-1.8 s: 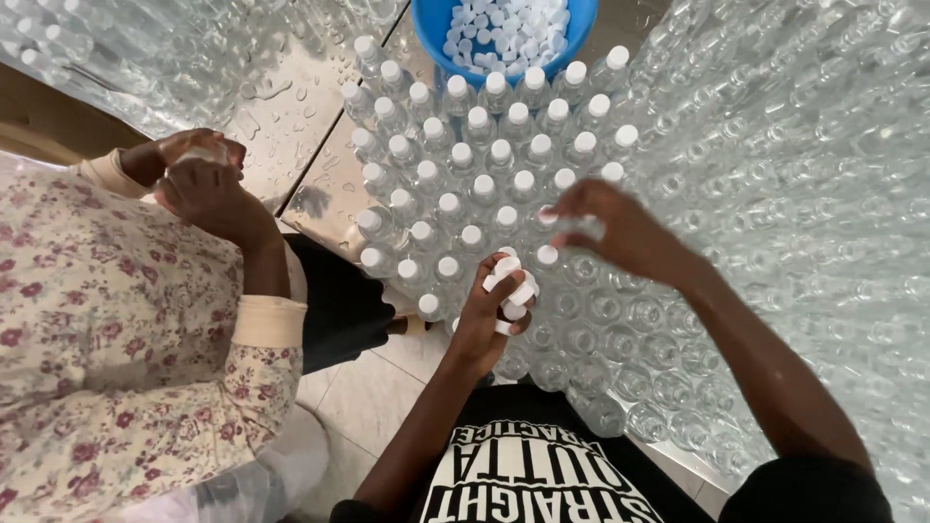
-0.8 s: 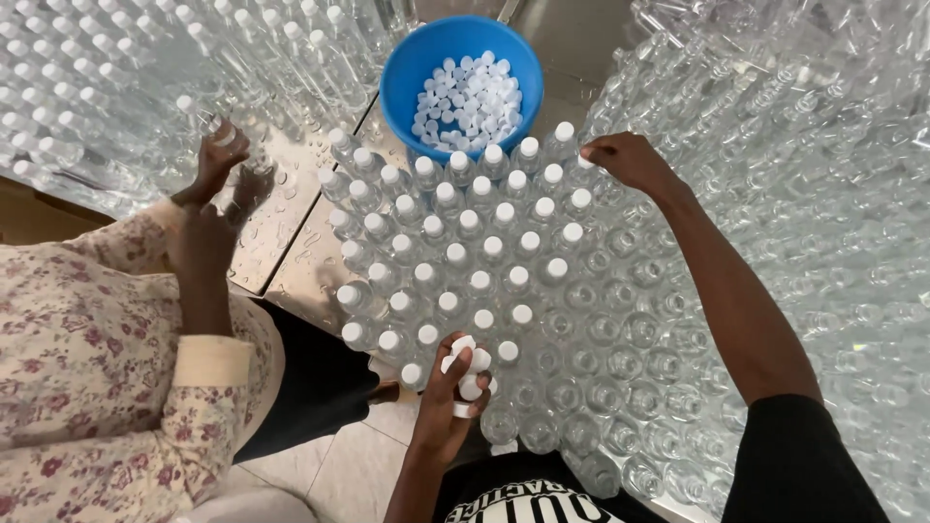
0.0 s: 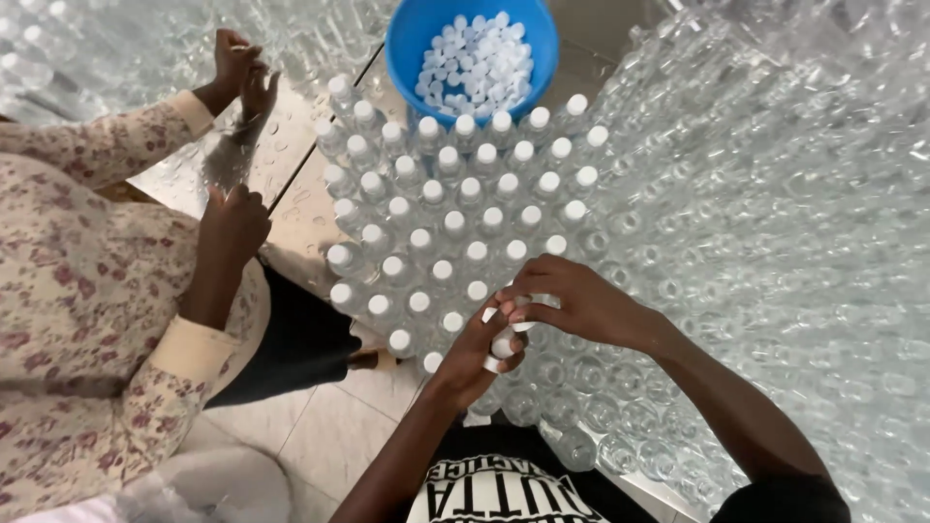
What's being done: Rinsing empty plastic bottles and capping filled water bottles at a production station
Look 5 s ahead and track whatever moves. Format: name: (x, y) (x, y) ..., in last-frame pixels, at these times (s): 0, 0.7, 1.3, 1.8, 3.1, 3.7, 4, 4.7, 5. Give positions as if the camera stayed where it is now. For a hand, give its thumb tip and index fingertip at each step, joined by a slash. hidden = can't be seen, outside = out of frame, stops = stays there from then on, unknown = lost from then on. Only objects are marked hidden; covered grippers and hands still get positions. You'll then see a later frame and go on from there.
handful of white bottle caps: (503, 333) (491, 322) (469, 337) (504, 310) (457, 327) (476, 315) (500, 306) (513, 311) (487, 325)
white bottle cap: hidden (618, 119) (612, 101) stops
white bottle cap: hidden hidden hidden hidden hidden hidden hidden (628, 81) (653, 45)
left hand: (509, 301)/(517, 300) (501, 298)/(500, 296) (474, 314)/(472, 312) (495, 279)/(510, 281) (228, 198)/(227, 196) (358, 237)/(348, 216) (500, 276)/(524, 262) (516, 268)/(533, 282) (476, 284)/(491, 306)
right hand: (512, 312)/(509, 300) (603, 132)/(609, 109) (607, 102)/(607, 96) (562, 182)/(564, 181) (619, 71)/(621, 66) (615, 76)/(617, 76) (603, 69)/(617, 59) (621, 93)/(618, 81) (647, 38)/(650, 38)

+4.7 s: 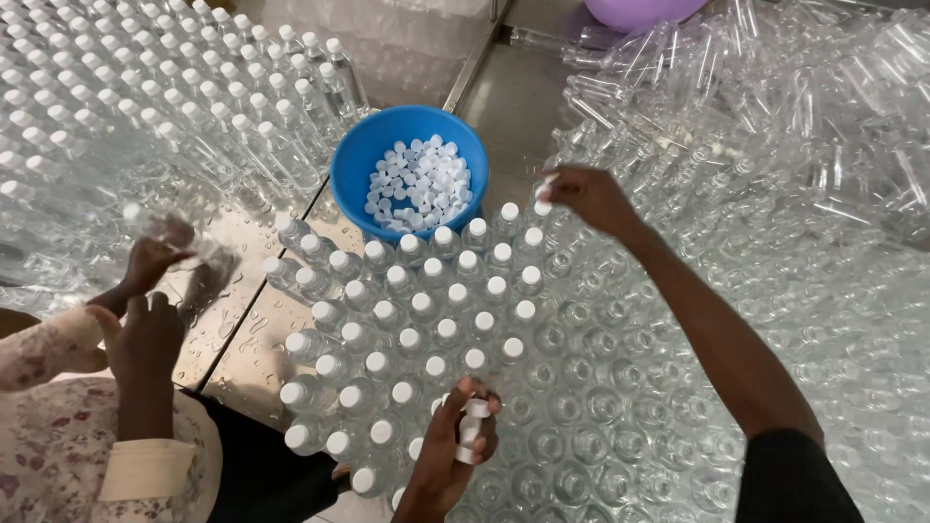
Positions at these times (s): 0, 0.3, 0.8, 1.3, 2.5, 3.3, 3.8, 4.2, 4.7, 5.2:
handful of white bottle caps: (471, 429) (449, 445) (452, 437) (503, 410) (433, 456) (409, 467) outside outside outside outside
white bottle cap: (545, 189) (566, 150) (562, 154) (567, 152) (567, 152) (567, 152) hidden hidden hidden hidden
white bottle cap: hidden hidden hidden hidden hidden hidden (461, 521) outside outside outside
left hand: (467, 382)/(487, 393) (432, 402)/(451, 423) (434, 392)/(456, 410) (474, 354)/(526, 392) (436, 417)/(451, 407) (397, 442)/(419, 450) (470, 515)/(461, 518) outside/(386, 502) outside/(403, 516) (426, 509)/(440, 501)
right hand: (541, 199)/(538, 188) (559, 145)/(563, 144) (557, 147)/(560, 146) (488, 387)/(480, 376) (583, 122)/(586, 120) (575, 140)/(583, 126) outside/(448, 502) outside outside/(464, 517) outside

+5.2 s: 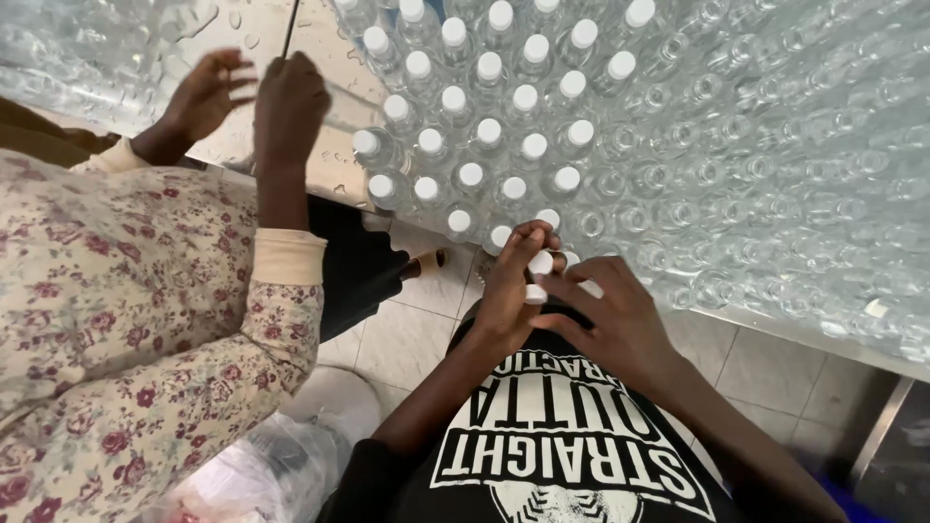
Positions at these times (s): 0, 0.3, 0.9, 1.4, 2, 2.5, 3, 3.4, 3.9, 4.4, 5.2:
handful of white bottle caps: (538, 276) (540, 264) (538, 252) (554, 240) (537, 220) hidden hidden hidden hidden hidden hidden
white bottle cap: hidden (588, 253) (588, 223) stops
white bottle cap: hidden hidden hidden (597, 241) (608, 183) stops
white bottle cap: hidden hidden hidden hidden hidden (603, 163) (627, 133) (627, 133) (628, 133) (619, 141) (618, 140)
left hand: (539, 235)/(550, 229) (530, 247)/(541, 235) (522, 239)/(544, 229) (578, 235)/(578, 224) (542, 219)/(550, 188) (618, 178)/(603, 134) (600, 138)/(578, 88) outside outside outside outside
right hand: (542, 309)/(542, 279) (581, 265)/(589, 243) (586, 227)/(587, 213) (596, 266)/(594, 226) (602, 190)/(599, 173) (620, 163)/(614, 148) (633, 128)/(627, 113) (630, 128)/(617, 131) (626, 127)/(618, 124) (620, 139)/(612, 131) (622, 135)/(612, 132)

